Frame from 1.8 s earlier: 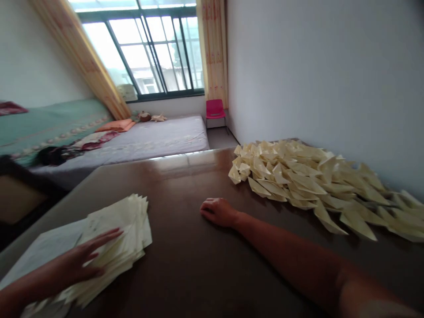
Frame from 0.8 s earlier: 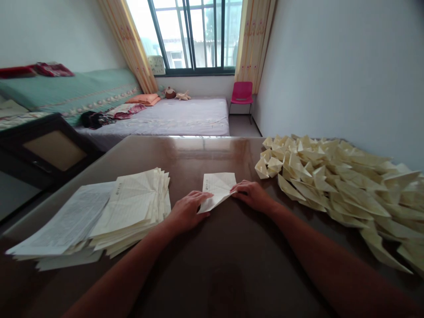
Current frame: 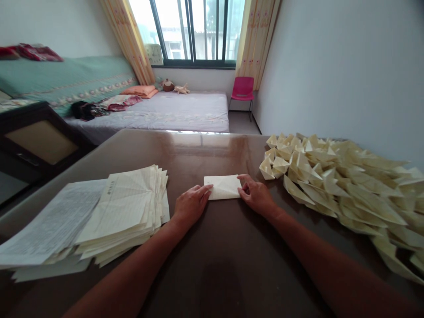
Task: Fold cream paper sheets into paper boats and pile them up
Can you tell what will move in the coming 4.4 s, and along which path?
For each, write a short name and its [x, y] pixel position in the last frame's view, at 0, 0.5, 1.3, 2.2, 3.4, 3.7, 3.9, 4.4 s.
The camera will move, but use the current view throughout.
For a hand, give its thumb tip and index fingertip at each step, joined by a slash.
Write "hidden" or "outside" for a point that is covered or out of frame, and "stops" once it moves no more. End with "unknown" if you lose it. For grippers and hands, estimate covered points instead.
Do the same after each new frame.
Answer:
left hand: [210, 192]/[212, 187] [209, 194]/[211, 190] [223, 212]/[229, 199] [207, 200]/[214, 195] [214, 208]/[216, 207] [208, 208]/[215, 207] [208, 208]/[214, 206] [206, 203]/[212, 199]
right hand: [240, 189]/[238, 180] [239, 189]/[236, 186] [223, 218]/[226, 199] [236, 198]/[235, 187] [236, 195]/[235, 200] [233, 190]/[239, 195] [232, 187]/[236, 191] [229, 187]/[235, 190]

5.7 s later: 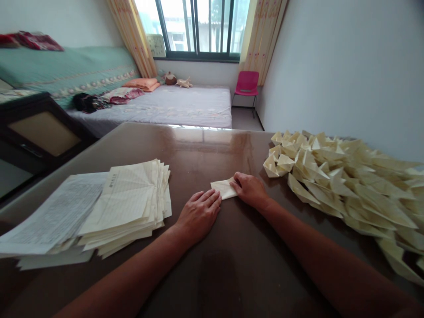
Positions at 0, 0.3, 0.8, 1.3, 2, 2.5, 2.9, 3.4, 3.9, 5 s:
left hand: [220, 208]/[225, 199] [220, 207]/[225, 199] [218, 207]/[221, 200] [218, 205]/[214, 191] [212, 191]/[216, 184] [216, 200]/[220, 198] [216, 200]/[218, 202] [214, 198]/[218, 198] [211, 201]/[219, 200] [213, 202]/[221, 194]
right hand: [232, 182]/[236, 184] [229, 190]/[227, 188] [241, 204]/[238, 201] [234, 192]/[235, 170] [231, 178]/[231, 164] [232, 183]/[230, 172] [232, 183]/[227, 172] [228, 208]/[219, 197] [235, 204]/[229, 202] [231, 189]/[236, 192]

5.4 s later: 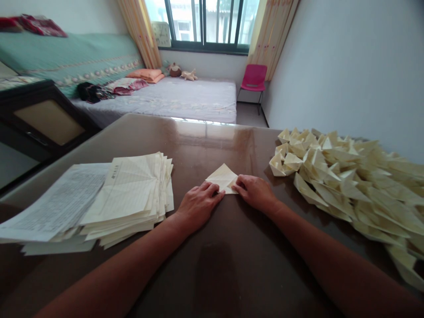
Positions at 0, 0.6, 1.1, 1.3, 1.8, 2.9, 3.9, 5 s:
left hand: [218, 201]/[226, 194] [218, 201]/[226, 194] [211, 195]/[223, 185] [216, 196]/[222, 182] [220, 202]/[224, 191] [221, 199]/[221, 201] [218, 186]/[220, 179] [233, 212]/[234, 188]
right hand: [234, 185]/[240, 189] [240, 204]/[234, 200] [238, 196]/[232, 190] [238, 188]/[232, 184] [238, 184]/[229, 181] [236, 194]/[230, 187] [230, 191]/[233, 192] [232, 188]/[231, 187]

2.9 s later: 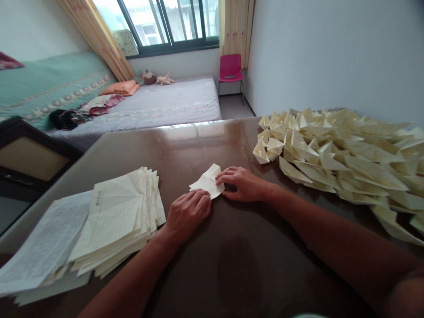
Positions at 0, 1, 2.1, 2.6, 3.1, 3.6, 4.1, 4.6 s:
cream paper sheet: [209, 182] [211, 181] [207, 181] [209, 180] [208, 180] [215, 185] [227, 196] [230, 202]
left hand: [209, 201]/[210, 202] [206, 188]/[208, 181] [225, 210]/[221, 187] [225, 209]/[225, 190] [223, 208]/[225, 192] [215, 206]/[214, 202] [216, 207]/[219, 208] [214, 204]/[215, 193]
right hand: [225, 192]/[217, 186] [218, 190]/[222, 190] [220, 186]/[220, 186] [230, 179]/[217, 178] [228, 177]/[215, 173] [224, 193]/[226, 189] [219, 195]/[215, 169] [224, 198]/[222, 190]

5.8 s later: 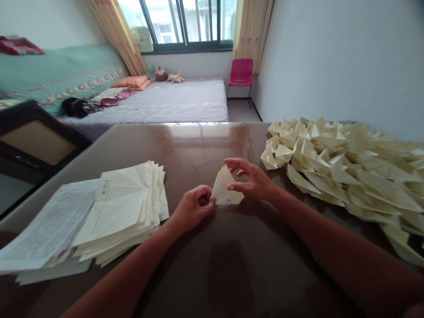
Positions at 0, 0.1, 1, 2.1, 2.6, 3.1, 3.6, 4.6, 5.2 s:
cream paper sheet: [226, 188] [227, 192] [223, 190] [219, 191] [218, 191] [218, 191] [218, 191] [221, 193] [226, 191]
left hand: [217, 200]/[215, 202] [216, 203]/[215, 205] [216, 199]/[219, 195] [208, 203]/[214, 197] [212, 206]/[214, 196] [209, 203]/[212, 196] [212, 205]/[212, 204] [212, 191]/[211, 193] [216, 198]/[223, 188]
right hand: [228, 187]/[225, 162] [225, 188]/[222, 167] [229, 185]/[233, 185] [228, 198]/[227, 195] [227, 196]/[220, 192] [226, 198]/[218, 190] [228, 200]/[226, 198] [231, 186]/[231, 189] [230, 184]/[234, 184]

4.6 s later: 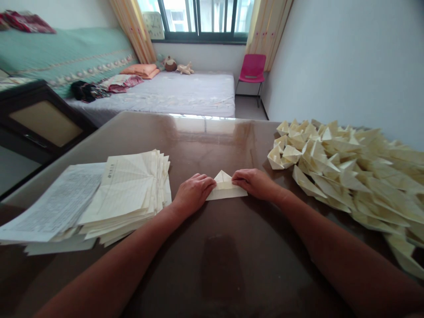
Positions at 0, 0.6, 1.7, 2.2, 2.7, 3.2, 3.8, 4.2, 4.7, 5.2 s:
cream paper sheet: [224, 187] [229, 186] [228, 184] [226, 185] [225, 187] [220, 180] [220, 171] [223, 181] stops
left hand: [215, 185]/[214, 187] [219, 192]/[227, 183] [225, 200]/[228, 189] [213, 193]/[208, 193] [212, 189]/[205, 193] [212, 186]/[217, 173] [212, 181]/[208, 168] [215, 192]/[218, 190] [213, 180]/[216, 177] [211, 181]/[218, 175]
right hand: [235, 181]/[234, 184] [233, 179]/[238, 180] [242, 199]/[235, 191] [243, 191]/[241, 191] [233, 188]/[237, 183] [229, 189]/[221, 178] [233, 178]/[231, 178] [236, 189]/[233, 189] [240, 179]/[238, 181] [241, 178]/[240, 179]

